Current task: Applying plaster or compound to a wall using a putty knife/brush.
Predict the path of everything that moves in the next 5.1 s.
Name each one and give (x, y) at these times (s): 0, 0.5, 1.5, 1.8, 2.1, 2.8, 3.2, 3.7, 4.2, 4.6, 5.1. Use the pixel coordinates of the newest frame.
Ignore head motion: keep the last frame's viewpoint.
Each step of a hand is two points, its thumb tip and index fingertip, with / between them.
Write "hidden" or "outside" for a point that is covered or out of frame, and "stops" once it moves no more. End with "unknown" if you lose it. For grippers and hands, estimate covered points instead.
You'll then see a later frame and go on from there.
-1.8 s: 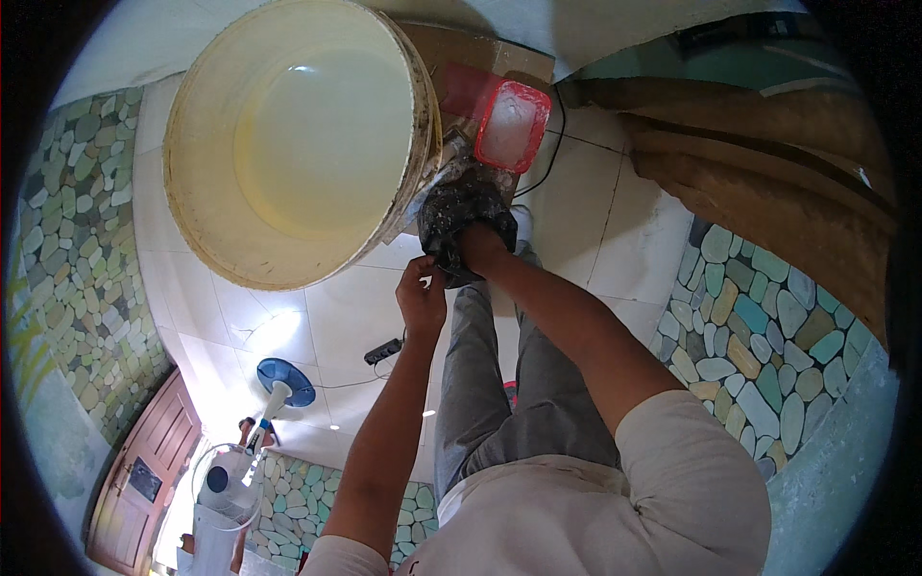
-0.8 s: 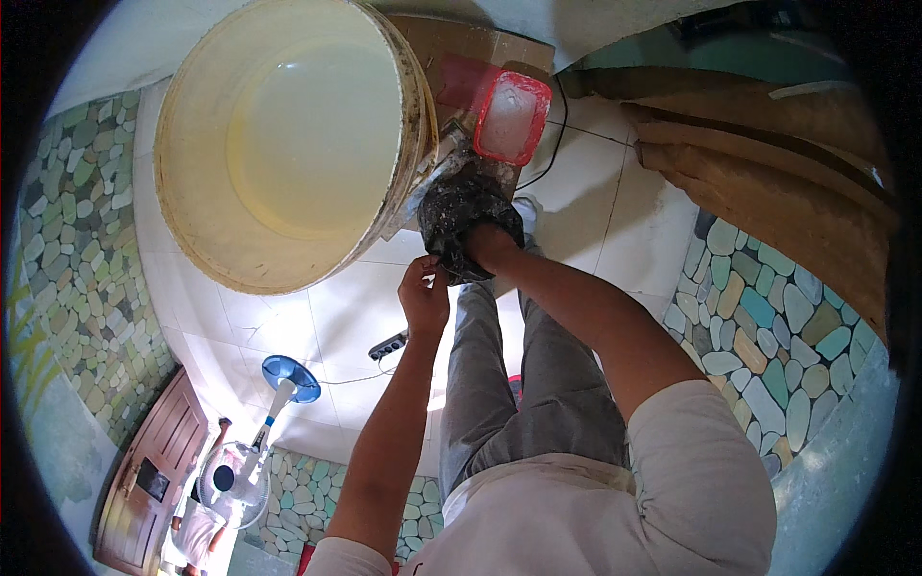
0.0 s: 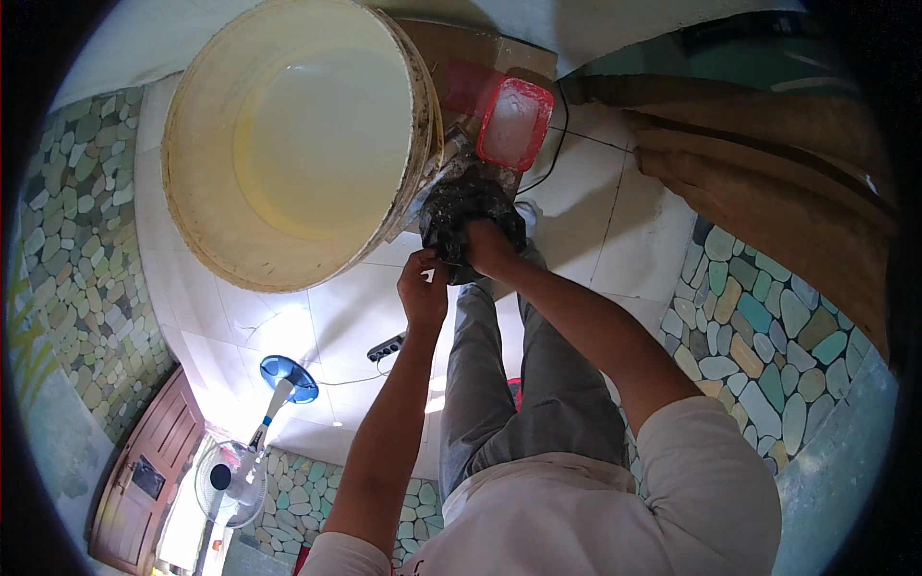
small white plaster-covered scraper: hidden (488, 237) (501, 131) (509, 119) (512, 106) (510, 108) (503, 132) (505, 128) (521, 113) (515, 108) (512, 120)
left hand: (441, 262)/(435, 253) (446, 265)/(431, 255) (420, 291)/(416, 289) (420, 292)/(414, 289) (420, 293)/(414, 290) (424, 292)/(417, 289) (426, 294)/(419, 290) (429, 292)/(422, 288) stops
right hand: (462, 244)/(456, 232) (484, 236)/(480, 225) (507, 140)/(501, 128) (512, 133)/(506, 120) (529, 113)/(520, 103) (518, 117)/(506, 103) (512, 139)/(504, 130) (505, 136)/(500, 126) (521, 115)/(518, 105) (523, 113)/(517, 104) (516, 130)/(509, 118)

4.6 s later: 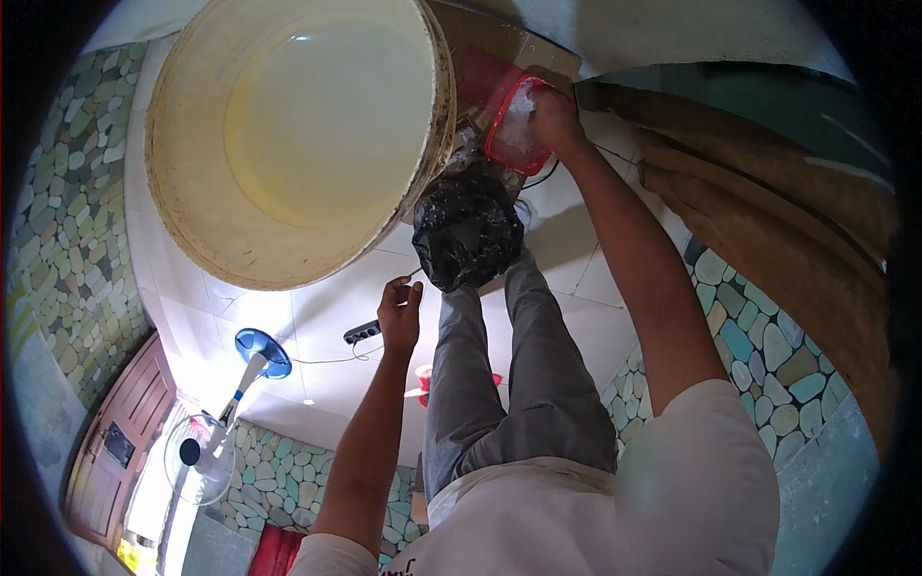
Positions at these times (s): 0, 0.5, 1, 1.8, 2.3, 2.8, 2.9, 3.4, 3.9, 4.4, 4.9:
small white plaster-covered scraper: (526, 107) (521, 119) (520, 113) hidden hidden hidden hidden hidden hidden hidden (476, 233)
left hand: (417, 286)/(409, 281) (419, 283)/(411, 278) (416, 286)/(408, 281) (427, 285)/(423, 280) (426, 288)/(428, 282) (428, 279)/(431, 277) (440, 274)/(442, 270) (436, 277)/(437, 272) (436, 274)/(436, 269) (427, 275)/(431, 271) (403, 276)/(421, 271)
right hand: (533, 113)/(528, 103) (524, 130)/(518, 117) (524, 123)/(521, 112) (439, 257)/(437, 235) (432, 239)/(431, 213) (440, 254)/(433, 231) (444, 247)/(439, 226) (449, 247)/(440, 234) (455, 233)/(442, 224) (438, 242)/(431, 224) (473, 245)/(465, 232)

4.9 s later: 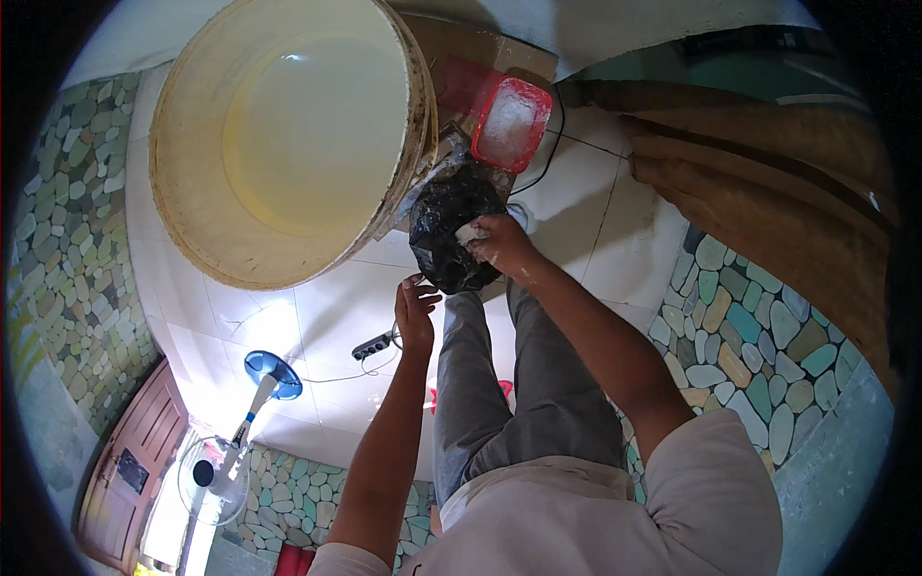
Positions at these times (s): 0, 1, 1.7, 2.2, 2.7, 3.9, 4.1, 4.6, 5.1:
small white plaster-covered scraper: (471, 235) (509, 125) (490, 133) (492, 133) (502, 143) (490, 121) (498, 121) (509, 94) (498, 149)
right hand: (469, 246)/(461, 235) (521, 134)/(509, 123) (501, 147)/(493, 138) (502, 142)/(493, 131) (511, 152)/(506, 146) (483, 110)/(480, 110) (491, 100)/(487, 102) (516, 101)/(512, 88) (519, 132)/(513, 128)

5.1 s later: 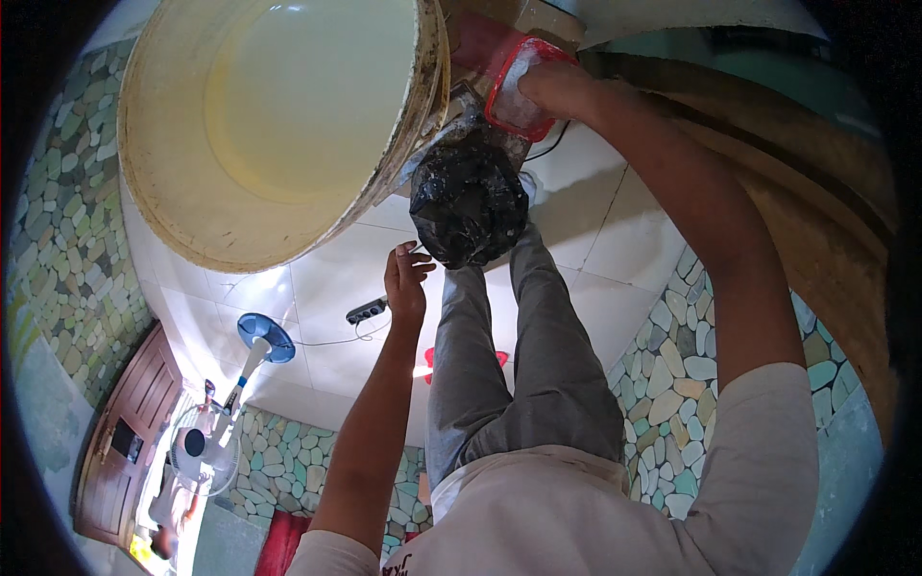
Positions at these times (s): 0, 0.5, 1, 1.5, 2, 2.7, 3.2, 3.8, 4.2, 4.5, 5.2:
small white plaster-covered scraper: (516, 114) (497, 183) hidden hidden hidden hidden hidden (545, 83) (539, 83) (535, 90) (521, 115)
left hand: (397, 248)/(416, 244) (404, 244)/(422, 242) (412, 237)/(429, 232) (409, 238)/(426, 238) (409, 238)/(427, 235) (408, 239)/(425, 233) (402, 244)/(420, 239) (395, 252)/(413, 246) stops
right hand: (541, 98)/(534, 93) (493, 197)/(489, 181) (446, 219)/(443, 202) (430, 211)/(429, 190) (435, 223)/(431, 199) (442, 212)/(434, 203) (458, 220)/(454, 204) (544, 98)/(537, 86) (551, 92)/(538, 81) (551, 96)/(535, 86) (539, 125)/(525, 118)

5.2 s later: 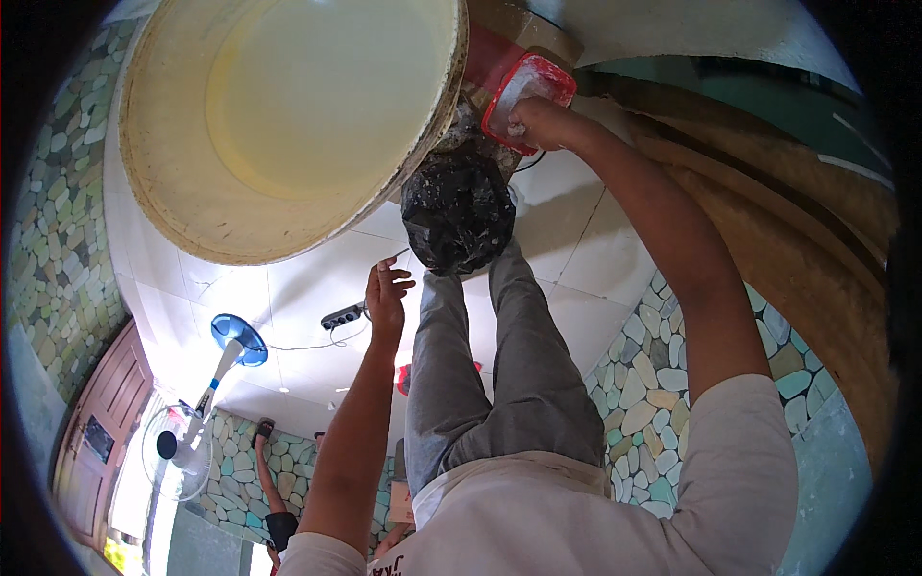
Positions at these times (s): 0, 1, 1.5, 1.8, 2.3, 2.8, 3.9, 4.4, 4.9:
small white plaster-covered scraper: (514, 128) (534, 81) (547, 107) (474, 222) hidden hidden hidden (529, 165) (539, 96)
left hand: (380, 263)/(397, 259) (383, 257)/(400, 253) (386, 259)/(404, 255) (394, 254)/(411, 249) (410, 252)/(425, 246) (416, 252)/(430, 250) (403, 256)/(418, 253) (395, 251)/(411, 247) (387, 255)/(402, 251)
right hand: (531, 139)/(517, 132) (534, 89)/(530, 73) (536, 114)/(534, 104) (474, 231)/(471, 216) (444, 218)/(433, 203) (443, 215)/(431, 198) (435, 230)/(432, 219) (528, 163)/(522, 146) (549, 104)/(541, 90)

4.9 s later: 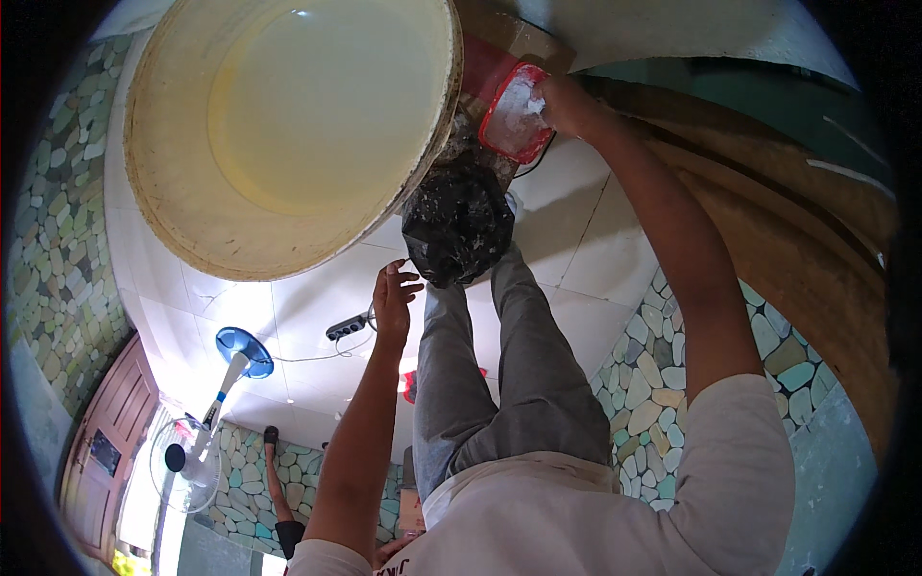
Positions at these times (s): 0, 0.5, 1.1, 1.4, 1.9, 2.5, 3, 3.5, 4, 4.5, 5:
small white plaster-covered scraper: (534, 104) (542, 97) (530, 83) (522, 79) (525, 94) (513, 111) (522, 97) (529, 105) hidden hidden hidden
right hand: (545, 112)/(536, 97) (549, 106)/(549, 103) (550, 95)/(545, 91) (536, 90)/(533, 86) (520, 101)/(515, 86) (522, 107)/(511, 92) (527, 108)/(521, 91) (525, 108)/(528, 105) (578, 70)/(559, 61) (327, 98)/(332, 90) (354, 79)/(347, 73)

